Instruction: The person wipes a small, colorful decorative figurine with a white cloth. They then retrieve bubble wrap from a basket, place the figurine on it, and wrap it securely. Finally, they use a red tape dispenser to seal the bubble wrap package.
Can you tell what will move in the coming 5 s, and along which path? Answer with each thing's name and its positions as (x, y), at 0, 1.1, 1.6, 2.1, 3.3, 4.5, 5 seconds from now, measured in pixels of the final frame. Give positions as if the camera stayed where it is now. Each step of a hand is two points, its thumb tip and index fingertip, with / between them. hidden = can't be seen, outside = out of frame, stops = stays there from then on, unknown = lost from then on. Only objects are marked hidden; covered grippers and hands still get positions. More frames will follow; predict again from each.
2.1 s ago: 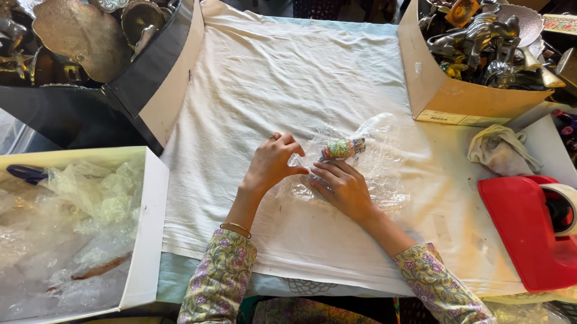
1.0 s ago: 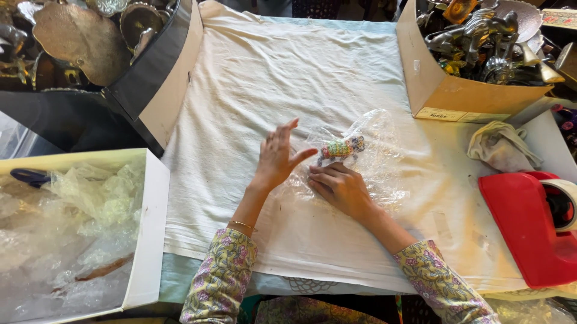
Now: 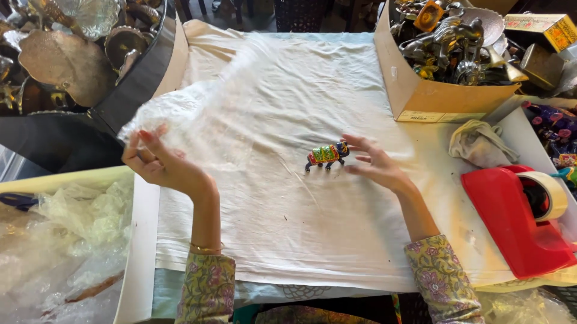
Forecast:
colorful animal figurine: (326, 156) (354, 136) (370, 129) (350, 156) (339, 154) stops
clear bubble wrap sheet: (198, 117) (339, 171) (328, 165) (327, 170) (336, 173) (330, 158) (332, 156)
left hand: (152, 133)/(152, 129) (343, 198)/(326, 154) (354, 203)/(335, 154) (341, 225)/(312, 156) (326, 221)/(302, 153) (333, 202)/(313, 159) (335, 200)/(315, 157)
right hand: (346, 163)/(345, 133) (366, 138)/(360, 132) (385, 131)/(376, 130) (359, 152)/(353, 145) (347, 166)/(356, 150) (503, 263)/outside unknown

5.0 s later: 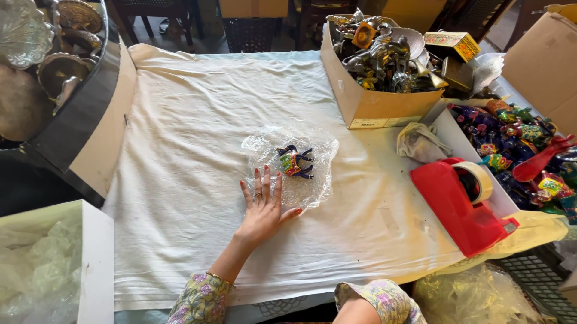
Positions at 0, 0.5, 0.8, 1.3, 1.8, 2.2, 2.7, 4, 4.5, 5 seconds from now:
left hand: (300, 211)/(276, 172) (300, 211)/(277, 171) (297, 211)/(273, 169) (271, 220)/(268, 208) (271, 185)/(272, 175) (300, 193)/(300, 178) (291, 187)/(283, 158) (298, 168)/(288, 147) (303, 170)/(286, 142) (303, 169)/(269, 139)

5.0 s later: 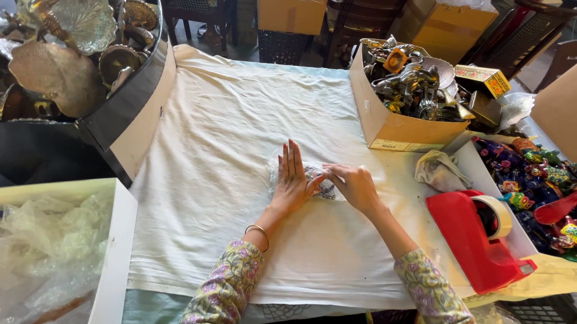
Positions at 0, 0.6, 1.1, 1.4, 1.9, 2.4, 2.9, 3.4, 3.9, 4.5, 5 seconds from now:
clear bubble wrap sheet: (317, 181) (317, 184) (312, 180) (322, 182) (326, 180) (328, 182) (324, 182) (322, 183) (319, 182) (307, 178) (302, 180)
left hand: (323, 178)/(293, 145) (294, 164)/(320, 148) (275, 171)/(288, 164) (324, 172)/(322, 145) (338, 198)/(331, 163) (339, 199)/(337, 169) (333, 190)/(337, 171) (334, 194)/(335, 171) (334, 195)/(335, 171) (332, 196)/(327, 164) (334, 198)/(321, 156)
right hand: (327, 173)/(325, 171) (320, 195)/(318, 177) (322, 194)/(318, 182) (325, 192)/(321, 181) (368, 174)/(361, 161) (357, 191)/(356, 190) (369, 166)/(366, 161) (348, 188)/(360, 186) (354, 179)/(359, 168) (343, 160)/(352, 155) (331, 176)/(338, 166)

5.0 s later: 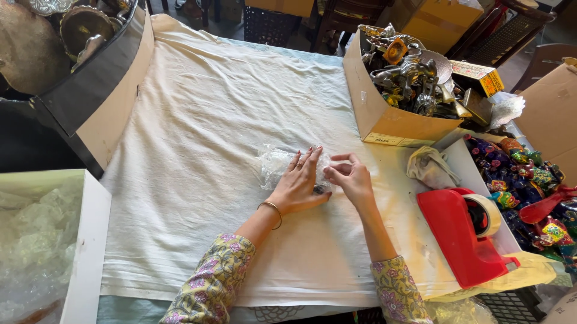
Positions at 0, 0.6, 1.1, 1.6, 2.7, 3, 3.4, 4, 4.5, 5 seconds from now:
colorful animal figurine: hidden hidden (321, 177) (315, 180) (312, 166) (319, 171) (316, 174) (320, 165) (327, 160) hidden
clear bubble wrap sheet: (296, 171) (292, 171) (305, 174) (301, 183) (310, 182) (315, 182) (313, 183) (320, 166) (325, 165) (317, 173)
left hand: (329, 192)/(318, 147) (317, 166)/(323, 152) (311, 164)/(309, 159) (310, 161)/(299, 158) (311, 180)/(311, 133) (316, 184)/(314, 130) (307, 195)/(303, 179) (317, 181)/(313, 155) (303, 181)/(306, 157) (311, 191)/(310, 162)
right hand: (327, 169)/(334, 158) (314, 176)/(317, 164) (307, 190)/(321, 160) (315, 190)/(309, 160) (316, 177)/(329, 150) (316, 190)/(323, 152) (314, 191)/(321, 158) (321, 179)/(324, 158) (331, 174)/(331, 165) (325, 185)/(318, 170)

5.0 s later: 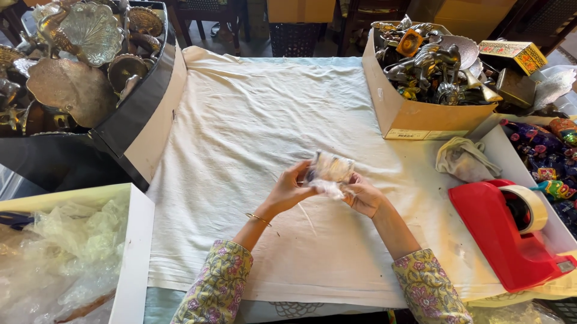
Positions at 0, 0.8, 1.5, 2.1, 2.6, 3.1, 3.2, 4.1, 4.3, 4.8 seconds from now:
clear bubble wrap sheet: (330, 174) (315, 170) (319, 173) (323, 173) (326, 176) (328, 175) (327, 176) (322, 181) stops
left hand: (323, 192)/(320, 164) (309, 167)/(307, 170) (314, 167)/(297, 154) (324, 178)/(317, 163) (320, 175)/(308, 159) (323, 177)/(316, 168) (325, 177)/(319, 170) (318, 172)/(320, 176) stops
right hand: (341, 185)/(333, 171) (322, 185)/(331, 172) (330, 175)/(329, 178) (330, 176)/(330, 177) (324, 181)/(333, 155) (325, 180)/(336, 155) (324, 181)/(335, 157) (331, 180)/(330, 153) (329, 178)/(343, 142) (330, 175)/(327, 170)

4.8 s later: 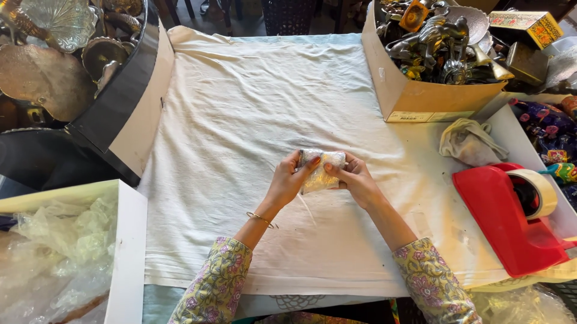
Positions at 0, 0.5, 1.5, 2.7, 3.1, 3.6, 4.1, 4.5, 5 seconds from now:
right hand: (328, 165)/(325, 159) (336, 157)/(328, 157) (327, 168)/(329, 164) (355, 144)/(345, 143) (352, 144)/(343, 137) outside (570, 224)/(574, 221) (567, 227)/(574, 229) (571, 227)/(569, 227)

